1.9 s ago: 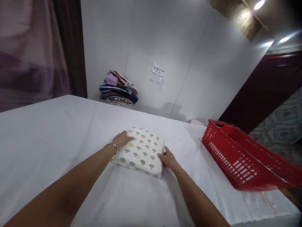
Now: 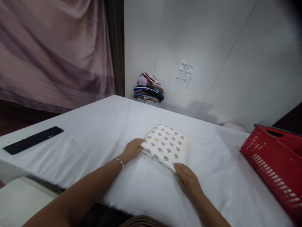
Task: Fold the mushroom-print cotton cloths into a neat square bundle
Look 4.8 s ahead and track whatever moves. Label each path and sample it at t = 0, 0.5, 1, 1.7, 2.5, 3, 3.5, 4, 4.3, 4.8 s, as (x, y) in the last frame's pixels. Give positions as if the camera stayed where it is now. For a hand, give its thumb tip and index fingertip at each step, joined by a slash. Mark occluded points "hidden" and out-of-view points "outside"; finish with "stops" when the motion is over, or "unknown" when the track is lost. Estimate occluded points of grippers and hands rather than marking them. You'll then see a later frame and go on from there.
left hand: (142, 147)/(147, 142) (145, 142)/(151, 135) (163, 136)/(161, 129) (164, 131)/(164, 127) (165, 133)/(163, 126) (158, 134)/(156, 128) (157, 135)/(151, 132) (163, 144)/(162, 138) (178, 147)/(175, 148) (183, 152)/(181, 149)
right hand: (182, 175)/(174, 166) (182, 175)/(174, 166) (182, 172)/(176, 161) (165, 135)/(168, 129) (173, 138)/(177, 132) (180, 148)/(185, 141) (182, 157)/(188, 146) (172, 156)/(173, 149) (191, 154)/(189, 151) (188, 155)/(187, 154)

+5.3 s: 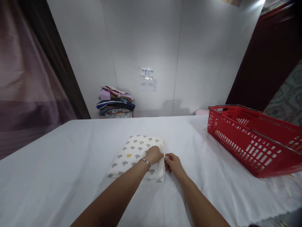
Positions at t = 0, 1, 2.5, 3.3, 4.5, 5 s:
left hand: (161, 156)/(159, 155) (161, 153)/(159, 154) (155, 152)/(157, 153) (156, 161)/(158, 153) (159, 166)/(163, 161) (136, 165)/(139, 156)
right hand: (165, 158)/(165, 156) (163, 152)/(163, 157) (162, 153)/(164, 158) (160, 148)/(163, 153) (149, 147)/(152, 139) (144, 156)/(149, 145)

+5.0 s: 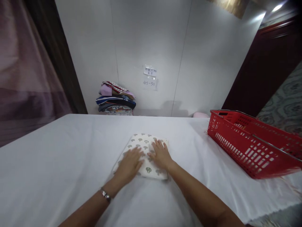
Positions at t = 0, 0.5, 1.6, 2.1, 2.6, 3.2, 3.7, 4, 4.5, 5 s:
folded white mushroom-print cloth: (145, 155) (144, 154) (148, 164) (148, 162) (146, 163) (148, 163) stops
right hand: (149, 154)/(153, 144) (157, 161)/(162, 151) (152, 146)/(156, 139) (151, 160)/(153, 151) (156, 172)/(154, 160) (181, 176)/(169, 170) (180, 177)/(169, 171) (179, 179)/(168, 169) (140, 150)/(143, 141) (147, 148)/(151, 139)

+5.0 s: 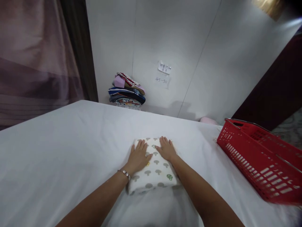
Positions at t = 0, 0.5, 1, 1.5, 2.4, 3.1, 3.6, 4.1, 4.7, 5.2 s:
folded white mushroom-print cloth: (154, 164) (156, 162) (156, 162) (160, 163) (164, 165) stops
left hand: (151, 154)/(148, 145) (149, 152)/(146, 143) (142, 148)/(135, 142) (145, 151)/(136, 144) (147, 155)/(140, 149) (148, 148)/(147, 143) (154, 173)/(155, 157) (149, 201)/(161, 183) (142, 196)/(162, 184) (142, 193)/(159, 184)
right hand: (156, 146)/(159, 138) (174, 151)/(178, 145) (174, 148)/(176, 152) (175, 145)/(178, 149) (177, 145)/(179, 148) (177, 148)/(181, 152) (182, 153)/(184, 158) (183, 161)/(185, 161) (188, 164)/(187, 165) (194, 165)/(192, 155)

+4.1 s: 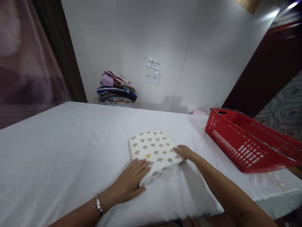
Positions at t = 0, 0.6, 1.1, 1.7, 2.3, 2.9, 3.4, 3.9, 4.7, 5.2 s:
folded white mushroom-print cloth: (154, 153) (154, 153) (155, 152) (155, 153) (157, 149) (152, 164) (149, 163) (150, 160) stops
left hand: (142, 185)/(152, 168) (135, 181)/(152, 169) (135, 179)/(149, 169) (131, 178)/(149, 171) (130, 149)/(137, 136) (131, 129)/(132, 124) (139, 137)/(136, 139) (142, 140)/(138, 134) (136, 155)/(134, 146) (134, 155)/(135, 148)
right hand: (173, 149)/(176, 149) (177, 151)/(177, 152) (181, 150)/(181, 143) (184, 157)/(178, 154) (181, 157)/(180, 147) (174, 136)/(173, 136) (166, 139)/(166, 142) unknown

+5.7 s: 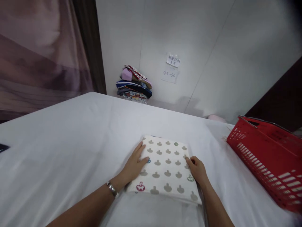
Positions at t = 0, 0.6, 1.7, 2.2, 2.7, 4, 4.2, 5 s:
left hand: (147, 157)/(146, 145) (147, 156)/(146, 145) (148, 155)/(147, 145) (154, 163)/(154, 152) (153, 164)/(153, 155) (155, 172)/(155, 158) (154, 172)/(156, 158) (161, 151)/(159, 139)
right hand: (186, 157)/(190, 165) (188, 163)/(192, 171) (193, 172)/(197, 181) (198, 191)/(204, 204) (194, 192)/(199, 206) (175, 187)/(176, 165) (173, 180)/(175, 162) (169, 150)/(174, 141)

